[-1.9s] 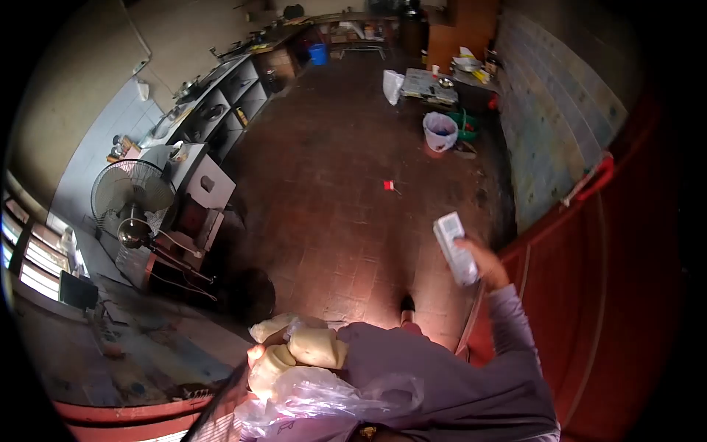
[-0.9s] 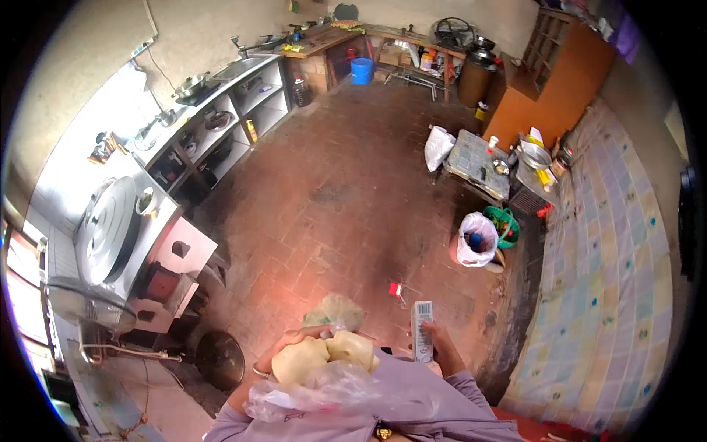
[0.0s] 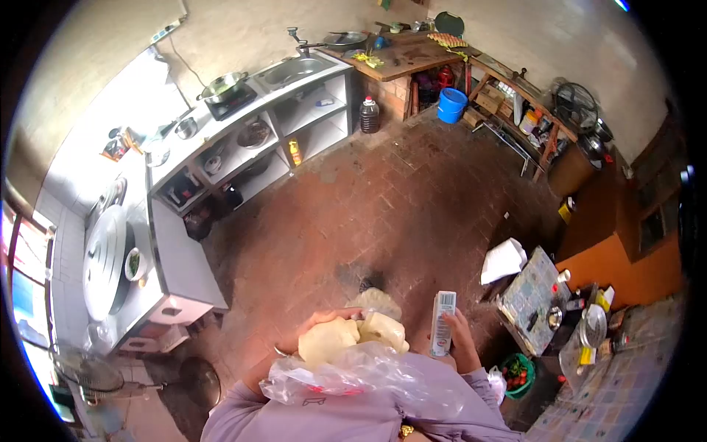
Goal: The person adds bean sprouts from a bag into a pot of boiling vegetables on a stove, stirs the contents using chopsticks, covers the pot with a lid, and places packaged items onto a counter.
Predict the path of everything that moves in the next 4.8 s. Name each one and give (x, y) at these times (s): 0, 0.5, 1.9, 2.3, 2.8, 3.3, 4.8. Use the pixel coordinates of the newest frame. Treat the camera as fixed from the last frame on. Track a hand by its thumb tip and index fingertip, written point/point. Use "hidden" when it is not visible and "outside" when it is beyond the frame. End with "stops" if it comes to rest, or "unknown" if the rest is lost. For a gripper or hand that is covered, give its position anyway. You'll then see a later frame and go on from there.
small white carton: (443, 323) (460, 174) (442, 40) (438, 35) (432, 39) (428, 44) hidden
clear plastic bag with red contents: (342, 378) (385, 161) (419, 35) (420, 27) (418, 46) (416, 52) (419, 36)
plastic bag of bean sprouts: (373, 305) (401, 124) hidden (415, 28) (403, 26) (402, 41) (398, 39)
bunch of pale steamed buns: (350, 336) (385, 138) (414, 31) (411, 23) (402, 24) (395, 34) (401, 34)
left hand: (336, 312)/(363, 314) (379, 108)/(397, 117) (409, 24)/(414, 27) (409, 18)/(413, 21) (396, 16)/(399, 18) (393, 27)/(391, 30) (418, 51)/(415, 54)
right hand: (446, 314)/(442, 308) (461, 168)/(457, 170) (442, 38)/(440, 40) (437, 33)/(436, 36) (431, 37)/(431, 40) (425, 41)/(428, 44) (417, 23)/(415, 23)

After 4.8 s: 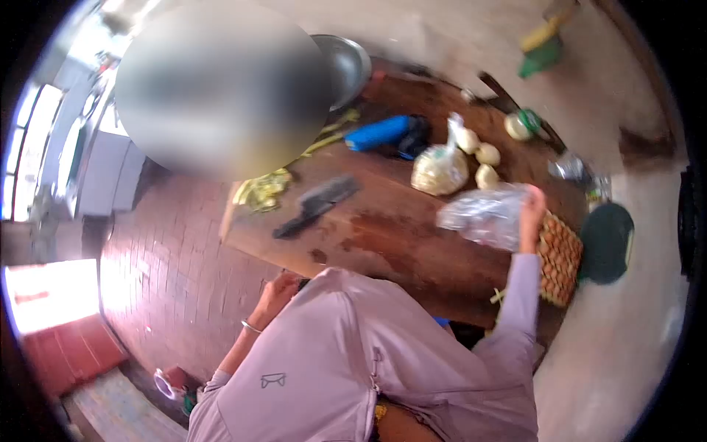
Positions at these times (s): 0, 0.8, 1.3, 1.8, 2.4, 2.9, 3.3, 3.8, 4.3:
clear plastic bag with red contents: (488, 215) (535, 205) stops
left hand: (296, 287)/(296, 279) (155, 286)/(158, 282) (117, 242)/(120, 242) (108, 179)/(110, 178) (111, 188)/(114, 187) (97, 192)/(99, 191) (82, 140)/(83, 138) (91, 76)/(93, 76) (105, 53)/(107, 54)
right hand: (529, 194)/(529, 186) (157, 256)/(157, 248) (111, 189)/(113, 183) (114, 184)/(120, 177) (121, 166)/(124, 159) (99, 141)/(102, 137) (101, 105)/(102, 102) (102, 96)/(104, 93) (90, 111)/(92, 109)

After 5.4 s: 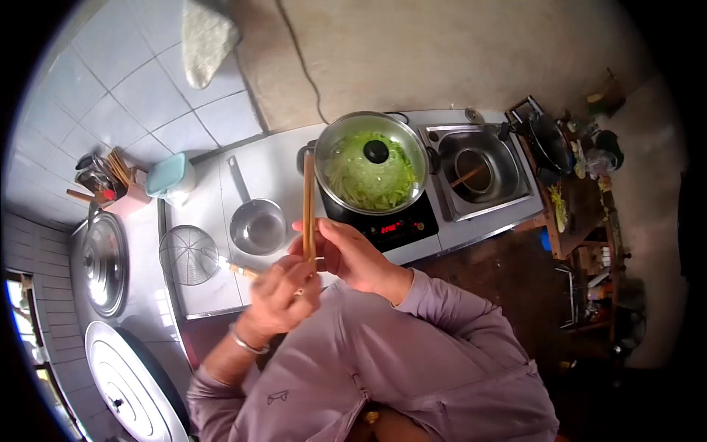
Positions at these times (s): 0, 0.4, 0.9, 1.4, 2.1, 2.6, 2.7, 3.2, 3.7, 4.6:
pair of wooden chopsticks: (309, 210) (353, 276) (319, 293) (298, 279) (368, 173) (379, 160) (396, 169) (360, 180) (370, 158) (386, 157)
glass pot lid with black knob: (371, 161) (371, 161) (371, 161) (370, 162) (473, 114) (486, 123) (486, 124) (483, 127) (493, 133) (505, 141)
left hand: (310, 283)/(315, 280) (327, 285)/(313, 262) (340, 288)/(338, 284) (267, 291)/(278, 289) (370, 174)/(368, 167) (372, 166)/(373, 162) (394, 163)/(392, 159) (351, 173)/(354, 172) (367, 153)/(369, 151) (381, 146)/(382, 148)
right hand: (326, 220)/(298, 229) (374, 283)/(375, 291) (364, 284)/(365, 295) (376, 159)/(368, 145) (484, 105)/(475, 103) (498, 115)/(490, 110) (498, 116)/(490, 112) (496, 119)/(488, 113) (506, 123)/(497, 117) (521, 135)/(511, 130)

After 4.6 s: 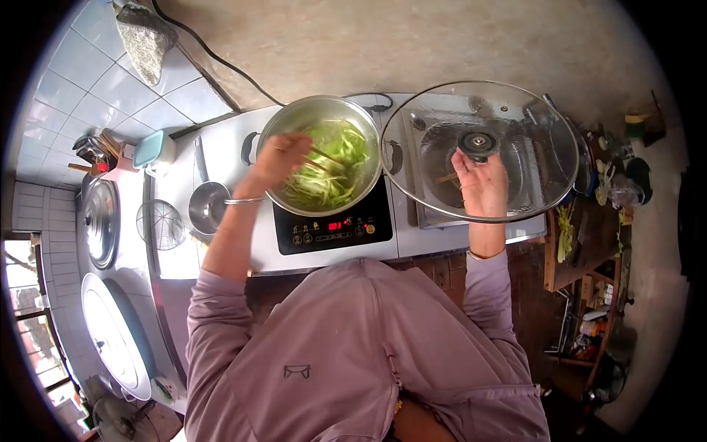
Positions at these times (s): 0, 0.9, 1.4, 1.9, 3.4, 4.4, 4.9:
pair of wooden chopsticks: (312, 156) (266, 161) (277, 137) (332, 155) (303, 162) (320, 175) (491, 246)
glass pot lid with black knob: (479, 150) (496, 169) (490, 165) (495, 168) (525, 178) (533, 310) (570, 343)
left hand: (304, 143)/(311, 144) (258, 141)/(266, 149) (275, 126)/(281, 127) (326, 139)/(331, 137) (307, 153)/(309, 155) (311, 221)/(309, 200) (526, 277)/(519, 264)
right hand: (494, 149)/(482, 139) (510, 171)/(500, 159) (503, 165)/(495, 155) (508, 168)/(500, 157) (542, 181)/(534, 169) (540, 323)/(541, 315) (578, 355)/(581, 349)

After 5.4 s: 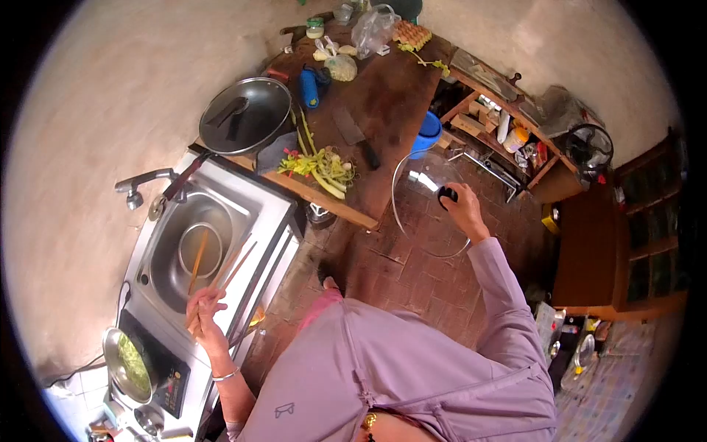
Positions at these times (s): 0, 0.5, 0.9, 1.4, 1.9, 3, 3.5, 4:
plastic bag of bean sprouts: (340, 65) (340, 65) (340, 65) (340, 65) (340, 64) (353, 382) (239, 424) (172, 364)
pair of wooden chopsticks: (226, 275) (292, 165) (334, 133) stops
glass pot lid with black knob: (435, 203) (415, 148) (389, 113) (374, 101) stops
left hand: (201, 298)/(206, 289) (289, 164)/(291, 158) (350, 138)/(350, 132) (350, 136)/(349, 129) (372, 156)/(367, 150) (356, 425)/(351, 421) outside (179, 384)/(176, 381)
right hand: (444, 198)/(449, 185) (417, 135)/(417, 128) (390, 100)/(387, 94) (376, 92)/(369, 83) (339, 57)/(338, 54) (340, 342)/(322, 343) (199, 401)/(198, 398) (146, 344)/(144, 339)

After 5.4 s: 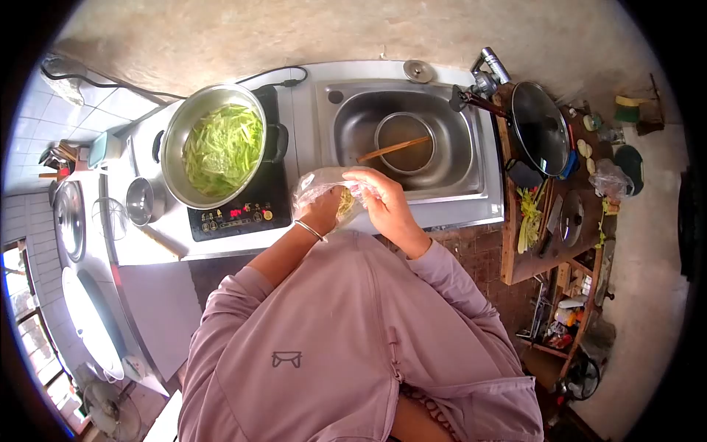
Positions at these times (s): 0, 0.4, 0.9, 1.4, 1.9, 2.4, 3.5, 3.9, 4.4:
plastic bag of bean sprouts: (334, 197) (336, 200) (338, 202) (298, 197) (200, 187) (225, 189) (324, 204) (333, 196) (354, 203)
handful of bean sprouts: hidden hidden (339, 196) (303, 188) (192, 125) (191, 128) (221, 145) stops
left hand: (338, 205)/(337, 191) (327, 192)/(332, 184) (324, 197)/(330, 186) (298, 186)/(307, 166) (173, 140)/(180, 96) (188, 130)/(190, 115) (330, 205)/(340, 201) (366, 201)/(371, 190) (344, 196)/(347, 195)
right hand: (363, 185)/(348, 173) (372, 193)/(361, 179) (373, 182)/(365, 170) (325, 165)/(306, 136) (231, 101)/(213, 71) (309, 154)/(290, 110) (374, 223)/(370, 161) (384, 225)/(378, 174) (400, 222)/(393, 176)

